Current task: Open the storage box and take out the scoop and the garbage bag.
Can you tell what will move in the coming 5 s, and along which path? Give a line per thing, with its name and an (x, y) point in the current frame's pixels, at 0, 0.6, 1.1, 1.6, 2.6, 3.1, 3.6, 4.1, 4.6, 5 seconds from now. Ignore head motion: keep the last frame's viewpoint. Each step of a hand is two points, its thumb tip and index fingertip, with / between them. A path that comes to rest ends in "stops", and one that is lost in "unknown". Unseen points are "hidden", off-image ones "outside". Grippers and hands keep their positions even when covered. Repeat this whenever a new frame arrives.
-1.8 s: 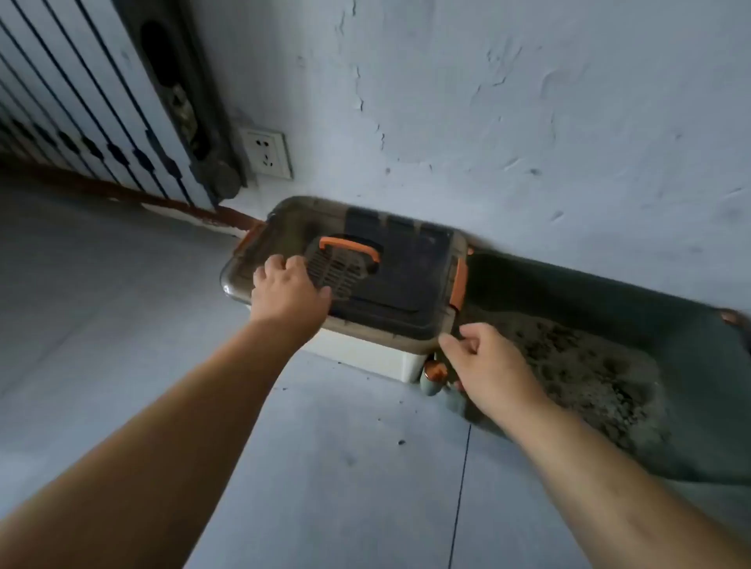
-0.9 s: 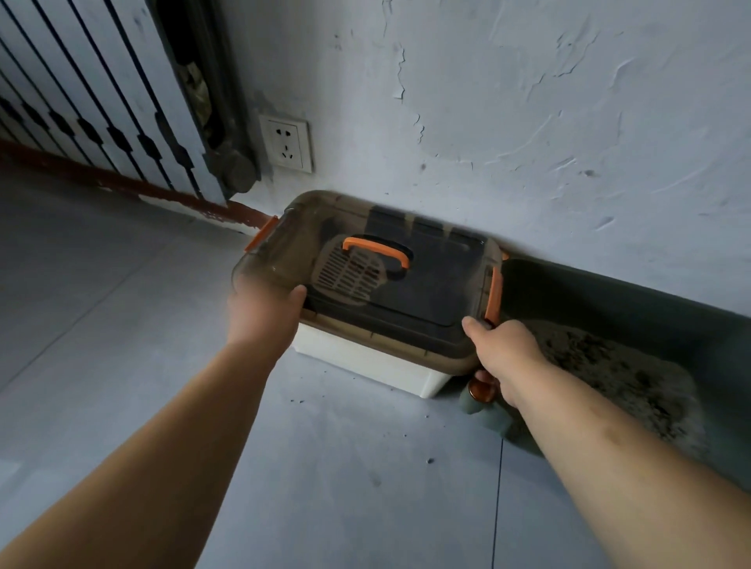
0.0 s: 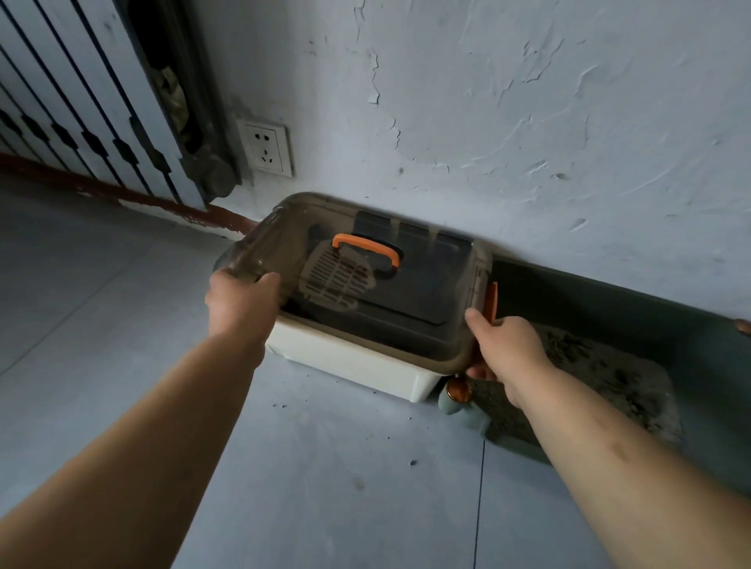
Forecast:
clear plastic lid with orange handle: (361, 275) (352, 265) (310, 365) (323, 406) (340, 404) stops
cream slotted litter scoop: (345, 282) (345, 282) (345, 282) (345, 282) (345, 282) (345, 282) (345, 282) (327, 272) (368, 234) (508, 213)
left hand: (271, 275)/(245, 267) (232, 269)/(213, 286) (172, 349)/(195, 375) (213, 329)/(225, 364) (298, 254)/(293, 242) (319, 262)/(306, 254) (387, 290)/(390, 293) (371, 313)/(372, 301) (389, 261)/(396, 250) (438, 289)/(401, 285)
right hand: (469, 311)/(471, 335) (446, 324)/(459, 306) (397, 460)/(422, 412) (406, 461)/(429, 459) (410, 285)/(408, 282) (416, 294)/(415, 282) (439, 289)/(433, 279) (467, 289)/(460, 281) (448, 274)/(465, 232) (531, 273)/(516, 285)

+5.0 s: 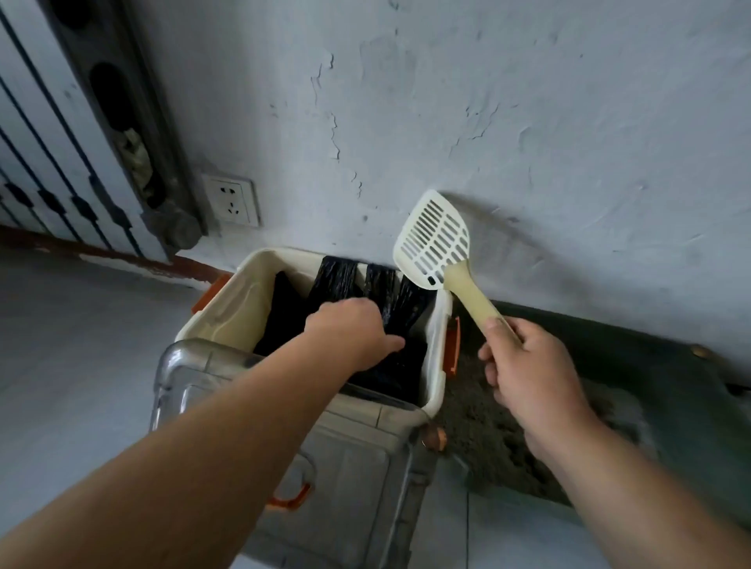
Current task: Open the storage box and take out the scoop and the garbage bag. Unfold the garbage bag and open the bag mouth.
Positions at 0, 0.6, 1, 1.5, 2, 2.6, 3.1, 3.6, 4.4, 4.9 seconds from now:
cream slotted litter scoop: (451, 267) (602, 454) (735, 517) stops
black plastic garbage bag: (378, 317) (394, 333) (387, 331) (422, 371) (430, 360) (524, 389) (553, 462) (687, 556) outside outside
left hand: (404, 334)/(368, 332) (344, 291)/(358, 311) (345, 276)/(358, 282) (437, 401)/(426, 395) (393, 341)/(412, 319) (520, 474)/(563, 438) (576, 419)/(530, 364) (685, 350)/(640, 394) (651, 523)/(562, 528) outside
right hand: (490, 315)/(477, 328) (604, 485)/(591, 494) (531, 414)/(521, 428) (462, 375)/(445, 350) (474, 400)/(449, 385) (581, 361)/(546, 356) (536, 431)/(522, 408) (664, 466)/(646, 412) outside outside

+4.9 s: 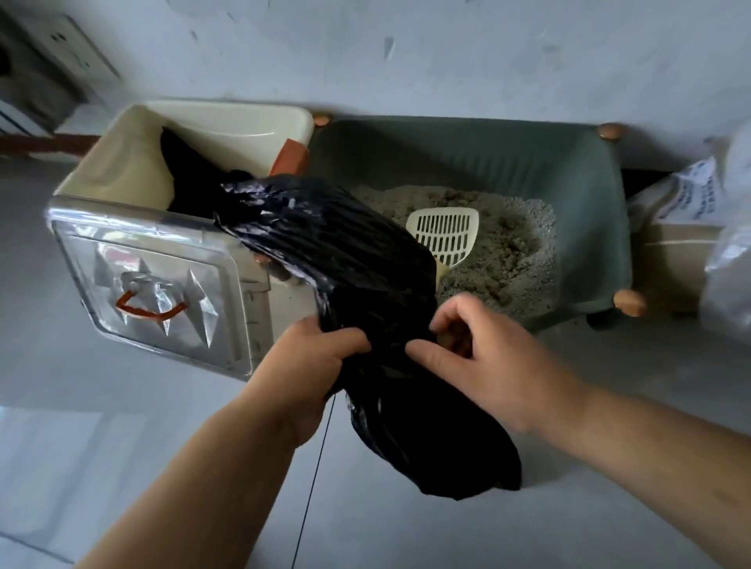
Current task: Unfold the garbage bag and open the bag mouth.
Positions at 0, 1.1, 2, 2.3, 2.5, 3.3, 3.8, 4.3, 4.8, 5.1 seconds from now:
black plastic garbage bag: (387, 340) (430, 379) (426, 419) (439, 457) (439, 464) (408, 425) (427, 373) (428, 451) (472, 470) (451, 458)
left hand: (372, 349)/(386, 329) (335, 333)/(363, 333) (365, 313)/(382, 333) (388, 339)/(356, 282) (419, 383)/(408, 364) (318, 327)/(334, 354) (314, 326)/(334, 332) (375, 330)/(402, 357) (435, 444)/(425, 419) (350, 375)/(365, 380)
right hand: (405, 350)/(426, 333) (495, 423)/(471, 423) (486, 333)/(474, 342) (477, 325)/(468, 337) (465, 320)/(456, 337) (433, 491)/(463, 475) (423, 517)/(391, 512) (460, 340)/(451, 326) (508, 328)/(493, 348) (513, 363)/(527, 392)

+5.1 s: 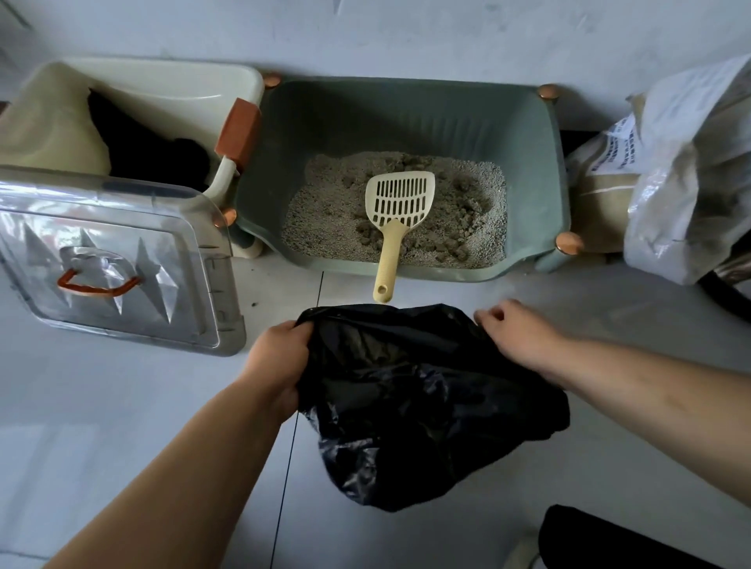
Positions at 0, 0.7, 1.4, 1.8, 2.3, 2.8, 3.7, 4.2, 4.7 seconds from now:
cream slotted litter scoop: (394, 226) (394, 226) (394, 226) (394, 226) (394, 226) (394, 226) (394, 226) (394, 226) (413, 244)
black plastic garbage bag: (422, 397) (389, 401) (402, 426) (404, 391) (371, 362) (364, 381) (402, 406) (359, 425) (381, 419)
left hand: (322, 331)/(337, 334) (303, 332)/(317, 339) (321, 333)/(330, 338) (360, 312)/(340, 359) (299, 342)/(319, 346) (321, 311)/(312, 352) (331, 367)/(336, 349) (290, 384)/(297, 352) (308, 361)/(332, 350)
right hand: (473, 308)/(487, 332) (399, 394)/(378, 362) (371, 416)/(376, 386) (385, 362)/(396, 355) (321, 452)/(297, 434) (389, 378)/(376, 341) (374, 463)/(361, 445) (378, 268)/(407, 246) (432, 257)/(432, 256)

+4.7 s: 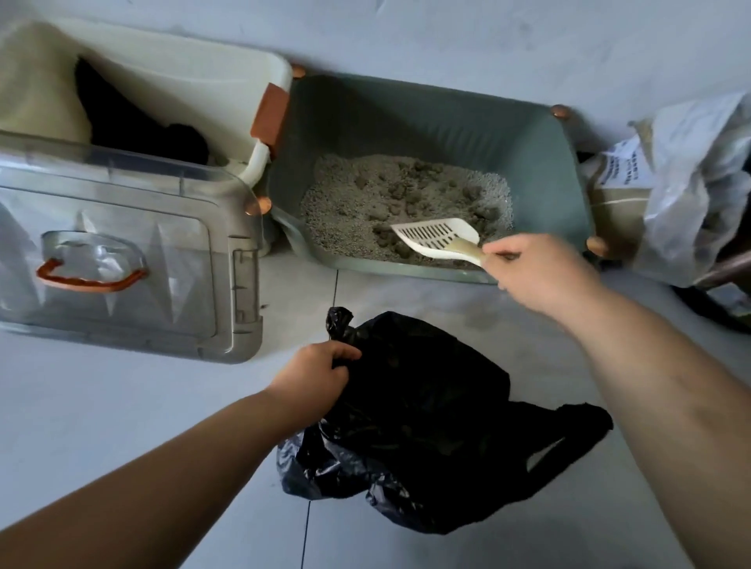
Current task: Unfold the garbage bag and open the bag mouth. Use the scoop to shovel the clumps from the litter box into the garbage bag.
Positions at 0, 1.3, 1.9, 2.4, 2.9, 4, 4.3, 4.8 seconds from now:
cream slotted litter scoop: (452, 243) (423, 254) (421, 249) (442, 232) (458, 242) (439, 273) (422, 315) (422, 418)
black plastic garbage bag: (422, 422) (409, 402) (395, 395) (399, 389) (401, 392) (389, 383) (376, 383) (381, 440)
left hand: (341, 364)/(363, 352) (327, 356)/(346, 339) (321, 357)/(340, 339) (324, 347)/(340, 330) (326, 348)/(340, 329) (317, 361)/(309, 326) (308, 359)/(300, 318) (312, 388)/(321, 347)
right hand: (482, 254)/(476, 254) (442, 273)/(440, 280) (428, 269)/(425, 277) (445, 268)/(451, 265) (467, 275)/(473, 271) (473, 324)/(471, 306) (469, 372)/(464, 346) (499, 443)/(476, 421)

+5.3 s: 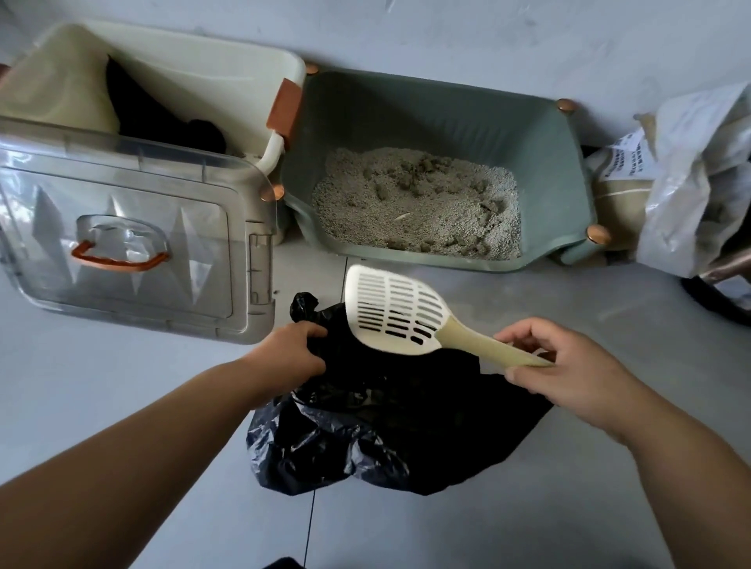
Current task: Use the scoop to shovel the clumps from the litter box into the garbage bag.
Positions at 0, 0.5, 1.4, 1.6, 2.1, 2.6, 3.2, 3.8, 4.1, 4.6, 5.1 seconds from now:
cream slotted litter scoop: (439, 330) (466, 249) (486, 224) (484, 221) (493, 222) (472, 219) (463, 223) (481, 232) (473, 238) (454, 261) (417, 361)
black plastic garbage bag: (393, 408) (410, 408) (413, 389) (415, 388) (411, 389) (408, 395) (405, 399) (406, 403) (403, 402) (393, 395) (385, 395)
left hand: (318, 362)/(326, 324) (341, 358)/(351, 320) (340, 353)/(351, 318) (343, 353)/(355, 318) (342, 353)/(352, 318) (338, 353)/(349, 317) (335, 352)/(344, 315) (337, 349)/(346, 311) (335, 350)/(344, 311) (325, 347)/(326, 305) (314, 347)/(319, 301)
right hand: (505, 375)/(492, 347) (505, 247)/(495, 240) (482, 248)/(481, 247) (484, 246)/(480, 246) (494, 262)/(493, 259) (486, 262)/(483, 261) (484, 270)/(478, 269) (497, 281)/(491, 279) (493, 285)/(488, 282) (489, 315)/(481, 313) (484, 400)/(464, 369)

